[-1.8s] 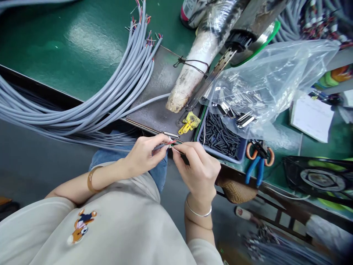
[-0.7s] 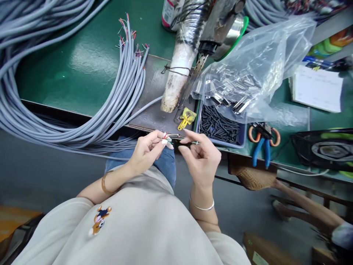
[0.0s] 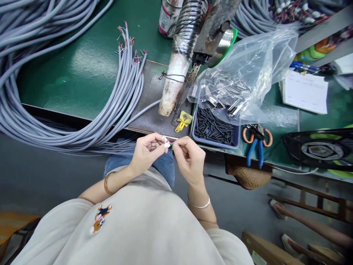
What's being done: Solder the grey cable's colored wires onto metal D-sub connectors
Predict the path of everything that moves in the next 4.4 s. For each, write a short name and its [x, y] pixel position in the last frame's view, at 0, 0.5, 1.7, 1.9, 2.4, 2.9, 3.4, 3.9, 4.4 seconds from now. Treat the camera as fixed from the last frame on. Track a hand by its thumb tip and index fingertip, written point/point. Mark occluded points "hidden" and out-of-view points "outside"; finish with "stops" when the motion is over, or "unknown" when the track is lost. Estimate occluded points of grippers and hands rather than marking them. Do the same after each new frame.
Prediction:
metal D-sub connector: [172, 139] [171, 142] [172, 135] [173, 136] [173, 139] [175, 149] [174, 142] [179, 148] [161, 160]
grey cable with colored wires: [160, 144] [156, 148] [161, 147] [161, 147] [161, 143] [159, 150] [161, 146] [162, 145] [147, 155]
strand of solder wire: [196, 124] [201, 130] [192, 127] [192, 127] [190, 126] [191, 128] [189, 122] [196, 130] [199, 133]
left hand: [175, 146]/[168, 144] [159, 146]/[152, 147] [166, 145]/[171, 146] [166, 146]/[172, 147] [171, 144]/[166, 144] [167, 148]/[164, 148] [172, 147]/[167, 144] [172, 144]/[166, 146] [147, 156]/[143, 153]
right hand: [174, 144]/[172, 150] [212, 149]/[200, 146] [174, 144]/[171, 145] [175, 143]/[172, 146] [173, 143]/[171, 146] [178, 146]/[172, 141] [174, 145]/[174, 148] [197, 142]/[195, 147] [198, 153]/[194, 151]

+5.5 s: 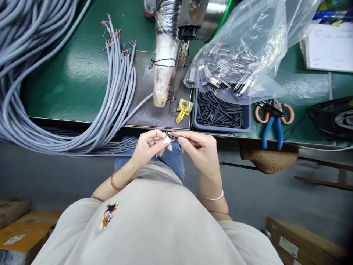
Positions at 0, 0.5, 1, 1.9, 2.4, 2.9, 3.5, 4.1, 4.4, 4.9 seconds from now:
metal D-sub connector: [173, 136] [174, 136] [173, 135] [169, 132] [169, 132] [165, 123] [169, 114] [169, 117] [168, 116] [169, 114]
grey cable with colored wires: [161, 141] [159, 140] [159, 142] [154, 146] [155, 142] [155, 131] [156, 124] stops
strand of solder wire: [192, 120] [193, 120] [193, 121] [185, 122] [185, 117] [182, 106] [182, 100] [183, 102] [182, 101] [182, 99]
left hand: [171, 140]/[165, 141] [173, 140]/[165, 141] [173, 140]/[168, 141] [169, 147]/[166, 145] [171, 141]/[163, 141] [169, 129]/[163, 130] [167, 119]/[164, 123] [169, 122]/[164, 124] [167, 121]/[164, 124] [166, 119]/[164, 122]
right hand: [177, 138]/[170, 135] [177, 142]/[173, 141] [173, 139]/[174, 144] [167, 147]/[168, 151] [180, 134]/[182, 140] [173, 130]/[172, 133] [175, 122]/[175, 126] [174, 126]/[174, 130] [174, 123]/[174, 127] [172, 121]/[173, 123]

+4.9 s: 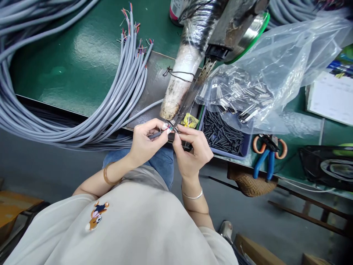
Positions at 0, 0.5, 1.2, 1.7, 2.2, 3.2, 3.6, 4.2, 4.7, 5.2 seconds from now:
metal D-sub connector: [173, 127] [171, 128] [169, 135] [169, 134] [171, 129] [173, 128] [173, 128] [174, 128] [172, 130] [172, 135]
strand of solder wire: [190, 116] [189, 119] [201, 138] [193, 124] [193, 119] [192, 116] [193, 116] [194, 116] [192, 118] [187, 122]
left hand: [169, 132]/[166, 134] [168, 133]/[165, 135] [170, 143]/[161, 139] [173, 146]/[162, 142] [170, 138]/[161, 138] [171, 135]/[163, 135] [171, 135]/[163, 135] [175, 136]/[165, 133] [175, 140]/[166, 138] [178, 150]/[167, 143]
right hand: [175, 134]/[175, 138] [172, 138]/[172, 142] [211, 156]/[215, 151] [176, 142]/[175, 145] [176, 140]/[177, 144] [177, 138]/[178, 142] [177, 137]/[179, 141] [177, 136]/[179, 141] [178, 138]/[179, 143] [178, 144]/[176, 147]

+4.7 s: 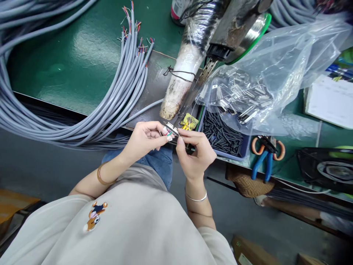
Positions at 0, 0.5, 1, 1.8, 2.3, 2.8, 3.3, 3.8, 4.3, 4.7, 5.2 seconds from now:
metal D-sub connector: [172, 130] [171, 135] [170, 128] [172, 127] [171, 130] [173, 128] [174, 131] [177, 149] [178, 149] [178, 144] [180, 145]
grey cable with colored wires: [159, 135] [157, 141] [157, 137] [158, 133] [156, 137] [158, 134] [159, 135] [158, 147] [158, 147] [163, 151] [163, 153]
strand of solder wire: [192, 118] [187, 122] [189, 119] [189, 117] [196, 133] [190, 117] [191, 119] [193, 126] stops
left hand: [175, 140]/[165, 138] [177, 150]/[166, 143] [171, 138]/[164, 136] [171, 133]/[166, 131] [170, 138]/[164, 137] [171, 133]/[166, 134] [173, 137]/[165, 135] [173, 149]/[167, 143] [169, 148]/[163, 146] [165, 156]/[172, 161] [165, 158]/[173, 163]
right hand: [178, 138]/[178, 143] [177, 144]/[175, 147] [175, 138]/[175, 142] [174, 136]/[174, 140] [196, 144]/[200, 140] [176, 136]/[177, 138] [177, 144]/[179, 147] [178, 143]/[181, 150] [179, 143]/[182, 150] [183, 150]/[187, 155] [186, 151]/[189, 156]

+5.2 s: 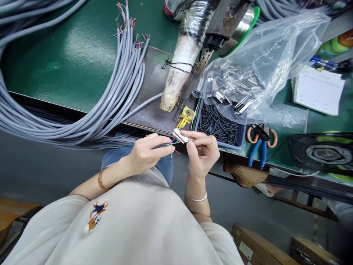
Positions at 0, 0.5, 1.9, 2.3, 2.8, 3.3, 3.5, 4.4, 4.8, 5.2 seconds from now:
metal D-sub connector: [181, 136] [177, 144] [171, 133] [170, 134] [170, 132] [168, 125] [170, 124] [175, 120] stops
grey cable with colored wires: [165, 144] [160, 141] [157, 138] [157, 139] [157, 138] [155, 135] [156, 132] [158, 126] stops
strand of solder wire: [194, 119] [191, 121] [202, 121] [195, 127] [195, 127] [200, 125] [191, 115] [193, 107] stops
left hand: [168, 149]/[175, 154] [171, 140]/[162, 138] [171, 142]/[163, 141] [172, 145]/[165, 141] [174, 142]/[167, 140] [170, 134]/[162, 136] [174, 131]/[162, 133] [174, 122]/[166, 124] stops
right hand: [187, 141]/[190, 146] [179, 138]/[182, 143] [199, 139]/[198, 136] [171, 141]/[169, 141] [173, 141]/[170, 141] [207, 138]/[210, 135] [179, 138]/[180, 138] [177, 130]/[178, 132] [175, 132]/[176, 135] [176, 129]/[177, 130]

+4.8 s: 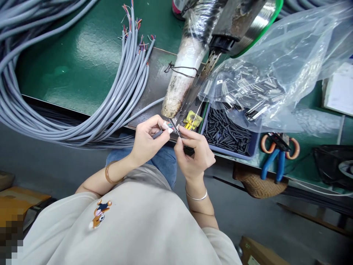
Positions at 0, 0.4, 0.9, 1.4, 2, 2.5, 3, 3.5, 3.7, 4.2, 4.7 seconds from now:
right hand: [177, 139]/[177, 142] [178, 136]/[178, 138] [177, 137]/[177, 140] [178, 137]/[178, 140] [177, 134]/[177, 135] [178, 135]/[179, 137] [178, 135]/[180, 139] [177, 133]/[177, 134] stops

